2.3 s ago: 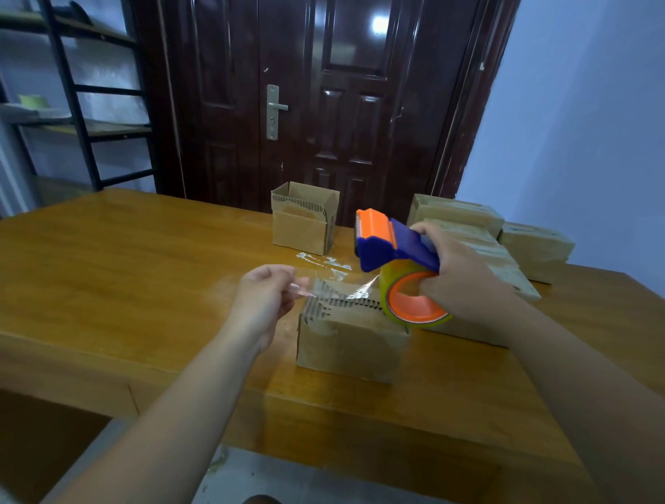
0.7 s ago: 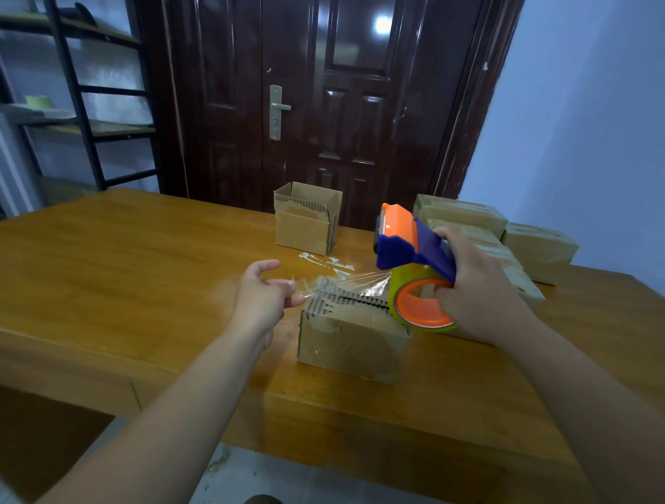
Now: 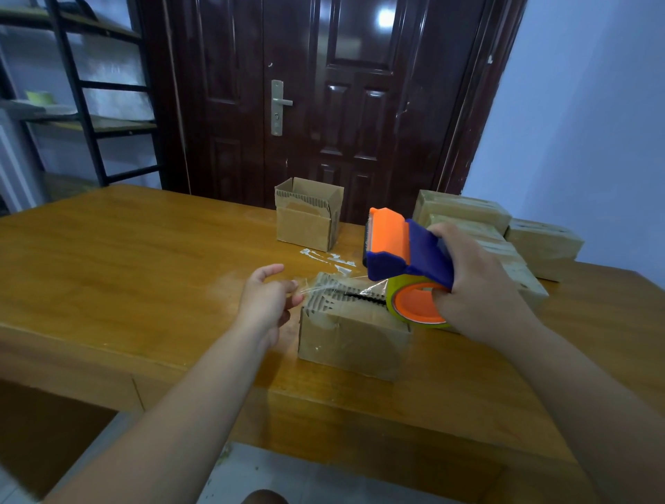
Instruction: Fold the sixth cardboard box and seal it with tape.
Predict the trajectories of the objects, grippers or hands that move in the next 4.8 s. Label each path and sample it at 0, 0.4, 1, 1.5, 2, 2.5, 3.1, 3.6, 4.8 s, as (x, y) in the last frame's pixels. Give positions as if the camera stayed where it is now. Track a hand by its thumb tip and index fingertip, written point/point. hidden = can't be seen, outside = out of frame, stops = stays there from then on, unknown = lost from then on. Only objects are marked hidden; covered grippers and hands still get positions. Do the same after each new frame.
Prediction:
small taped cardboard box: (353, 328) (353, 328) (353, 328) (359, 330) (361, 329) (363, 329) (362, 325) (306, 318) (307, 319)
orange and blue tape dispenser with tape roll: (407, 268) (403, 267) (396, 269) (407, 268) (421, 262) (445, 295) (432, 311) (404, 310) (442, 358)
left hand: (291, 286)/(284, 264) (296, 298)/(291, 276) (300, 309)/(301, 285) (368, 304)/(315, 238) (355, 298)/(338, 255) (351, 298)/(342, 262) (394, 327)/(367, 271) (374, 334)/(346, 290) (377, 342)/(375, 269)
right hand: (423, 290)/(417, 242) (415, 288)/(408, 238) (407, 286)/(399, 236) (415, 286)/(412, 241) (425, 274)/(422, 227) (454, 305)/(443, 259) (434, 328)/(433, 283) (394, 326)/(421, 253) (427, 361)/(406, 301)

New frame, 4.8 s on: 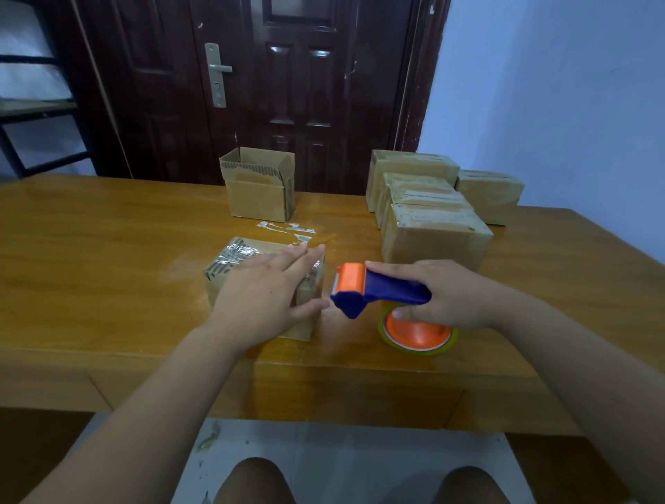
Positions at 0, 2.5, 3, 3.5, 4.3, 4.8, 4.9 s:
small taped cardboard box: (265, 286) (277, 274) (321, 269) (327, 263) (322, 266) stops
orange and blue tape dispenser with tape roll: (400, 303) (439, 292) (432, 293) (436, 292) (424, 264) (412, 266) (422, 251)
left hand: (336, 297)/(327, 227) (318, 274)/(321, 237) (348, 284)/(358, 252) (369, 249)/(359, 212) (360, 260)/(364, 234) (368, 291)/(371, 256) (360, 285)/(362, 261)
right hand: (387, 309)/(362, 255) (435, 288)/(412, 295) (436, 280)/(403, 280) (455, 287)/(411, 278) (425, 278)/(437, 218) (420, 290)/(413, 210) (427, 278)/(424, 196)

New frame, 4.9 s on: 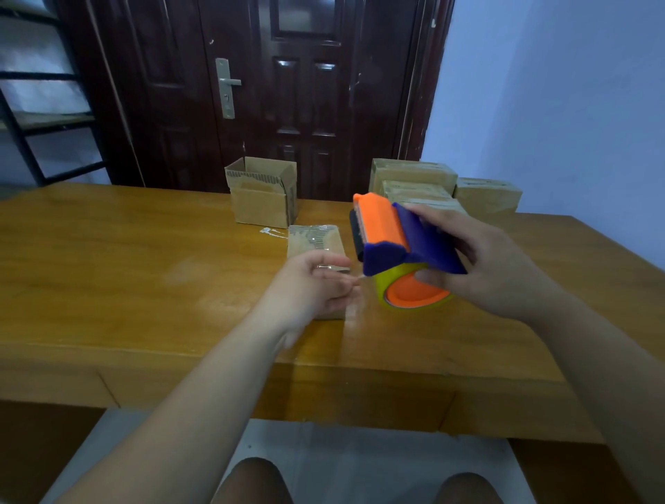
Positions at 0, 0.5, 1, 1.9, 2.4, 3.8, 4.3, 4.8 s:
small taped cardboard box: (316, 265) (316, 265) (316, 265) (316, 265) (316, 265) (316, 265) (296, 269) (291, 270)
orange and blue tape dispenser with tape roll: (405, 254) (384, 248) (368, 247) (389, 256) (385, 251) (375, 278) (359, 287) (356, 268)
left hand: (351, 287)/(354, 264) (335, 279)/(340, 270) (312, 256)/(317, 253) (281, 253)/(277, 252) (283, 249)/(276, 249) (273, 289)/(274, 262) (298, 289)/(259, 240) (289, 291)/(295, 273)
right hand: (411, 279)/(406, 202) (382, 280)/(380, 202) (361, 283)/(369, 204) (381, 280)/(387, 223) (383, 267)/(376, 203) (367, 281)/(368, 233) (353, 287)/(355, 239) (352, 265)/(347, 207)

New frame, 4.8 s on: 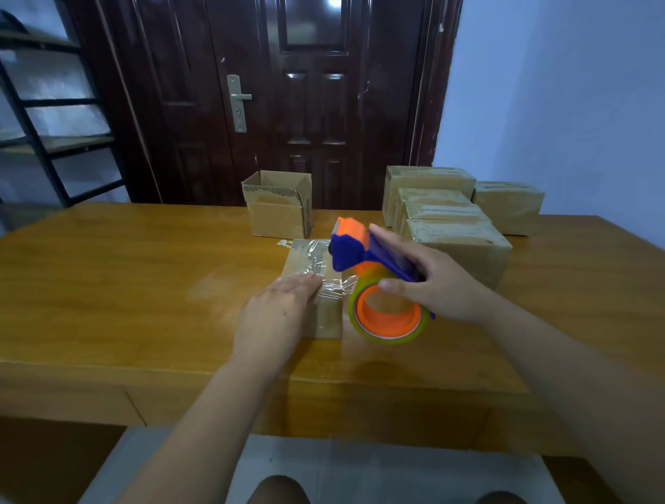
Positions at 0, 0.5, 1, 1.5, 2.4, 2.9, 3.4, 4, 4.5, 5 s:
small taped cardboard box: (315, 287) (318, 284) (318, 285) (321, 284) (320, 277) (327, 278) (329, 280) (322, 281) (310, 287) (307, 289)
orange and blue tape dispenser with tape roll: (381, 283) (413, 281) (428, 303) (418, 300) (429, 353) (429, 335) (429, 320) (421, 324) (412, 331) (412, 331)
left hand: (311, 306)/(317, 288) (314, 298)/(314, 289) (313, 295)/(318, 285) (312, 313)/(319, 289) (361, 333)/(351, 306) (356, 299)/(333, 305) (349, 298)/(337, 281) (329, 289)/(359, 259) (346, 302)/(335, 251) (274, 297)/(286, 278)
right hand: (377, 281)/(370, 220) (404, 285)/(393, 224) (421, 310)/(400, 249) (393, 298)/(358, 263) (415, 341)/(396, 338) unknown

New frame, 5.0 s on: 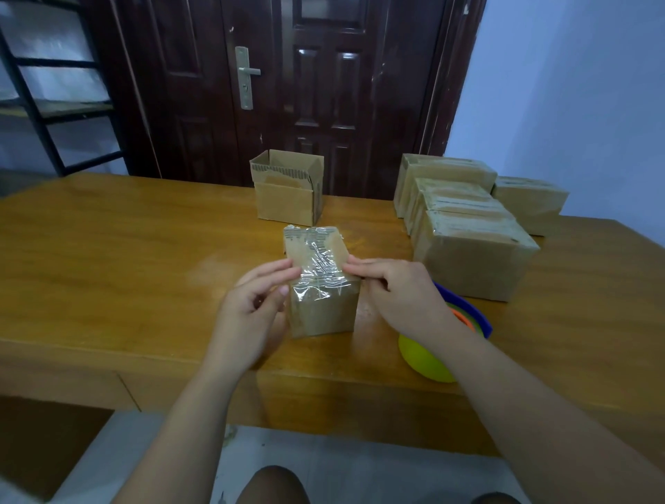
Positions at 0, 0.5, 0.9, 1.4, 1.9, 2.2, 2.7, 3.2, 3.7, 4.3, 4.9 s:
small taped cardboard box: (322, 281) (322, 279) (321, 280) (321, 281) (321, 281) (320, 282) (322, 282) (322, 283) (304, 299) (333, 300) (344, 279)
orange and blue tape dispenser with tape roll: (443, 335) (443, 335) (443, 335) (443, 335) (443, 335) (443, 335) (443, 335) (443, 335) (443, 335) (435, 327) (458, 320)
left hand: (285, 287)/(300, 266) (299, 296)/(307, 278) (312, 299)/(306, 282) (292, 259)/(308, 275) (322, 276)/(321, 257) (318, 296)/(316, 259) (332, 296)/(319, 264) (298, 288)/(312, 266) (298, 287)/(277, 253) (327, 325)/(310, 283) (357, 302)/(336, 263)
right hand: (368, 274)/(342, 260) (366, 283)/(342, 262) (366, 282)/(342, 264) (352, 287)/(341, 259) (353, 271)/(339, 264) (353, 291)/(342, 264) (343, 291)/(339, 262) (350, 281)/(340, 261) (325, 291)/(320, 265) (443, 320)/(436, 278) (450, 326)/(432, 316)

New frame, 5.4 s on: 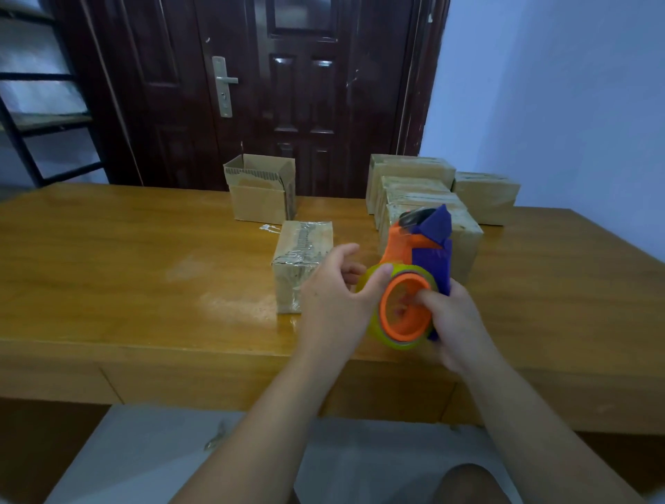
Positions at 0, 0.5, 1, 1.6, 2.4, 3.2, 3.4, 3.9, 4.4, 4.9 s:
orange and blue tape dispenser with tape roll: (408, 277) (405, 293) (409, 293) (419, 294) (415, 281) (400, 267) (382, 263) (380, 257) (377, 253) (368, 272)
left hand: (391, 263)/(365, 245) (357, 268)/(365, 261) (328, 283)/(337, 291) (346, 305)/(347, 305) (327, 270)/(307, 246) (270, 251)/(273, 258) (256, 242)/(260, 254) (254, 228)/(257, 256) (255, 236)/(257, 262) (266, 253)/(267, 271)
right hand: (405, 297)/(400, 276) (407, 314)/(416, 264) (404, 317)/(415, 263) (407, 310)/(422, 260) (396, 307)/(423, 254) (394, 288)/(406, 241) (372, 290)/(384, 237) (369, 269)/(376, 223) (369, 256)/(377, 221) (363, 276)/(370, 237)

